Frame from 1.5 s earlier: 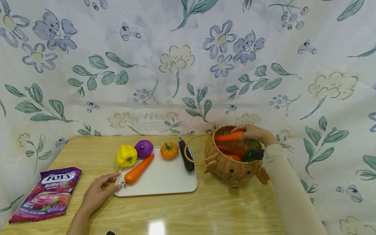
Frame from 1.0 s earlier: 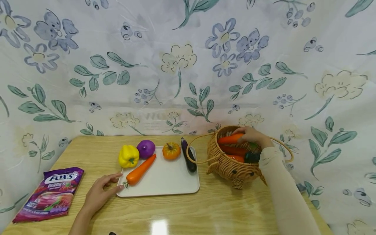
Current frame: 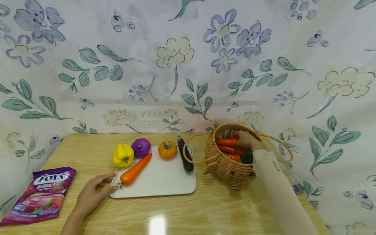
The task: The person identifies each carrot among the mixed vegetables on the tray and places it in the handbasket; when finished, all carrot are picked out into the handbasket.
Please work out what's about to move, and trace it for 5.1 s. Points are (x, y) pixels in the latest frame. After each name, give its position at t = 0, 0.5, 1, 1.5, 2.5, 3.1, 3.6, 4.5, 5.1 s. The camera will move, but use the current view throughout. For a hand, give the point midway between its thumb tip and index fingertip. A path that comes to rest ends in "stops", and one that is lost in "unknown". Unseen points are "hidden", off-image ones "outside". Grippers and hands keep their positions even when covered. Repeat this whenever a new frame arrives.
orange carrot: (135, 170) (135, 170) (135, 170) (135, 170) (135, 170) (135, 170) (141, 167) (159, 168) (165, 173)
right hand: (230, 142) (226, 138) (221, 133) (184, 154) (128, 183) (126, 175) (131, 172) (154, 175) (162, 177)

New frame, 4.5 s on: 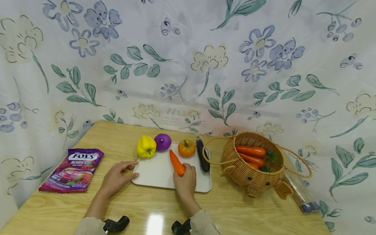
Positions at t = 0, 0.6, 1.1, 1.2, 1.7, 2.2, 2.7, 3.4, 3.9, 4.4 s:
orange carrot: (177, 164) (184, 169) (187, 175) (188, 177) (194, 179) (206, 172) (213, 171) (228, 164) (242, 158) (256, 151)
right hand: (175, 169) (183, 172) (190, 177) (191, 178) (196, 179) (210, 175) (218, 173) (233, 166) (247, 159) (261, 153)

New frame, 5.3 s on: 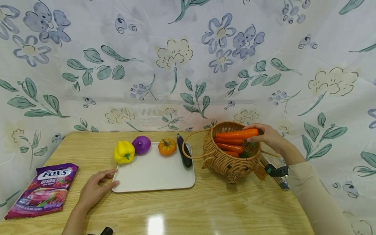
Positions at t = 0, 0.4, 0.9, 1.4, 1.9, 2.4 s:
orange carrot: (239, 134) (235, 134) (230, 135) (228, 137) (227, 141) (225, 140)
right hand: (242, 134) (237, 133) (230, 133) (226, 136) (227, 143) (229, 146)

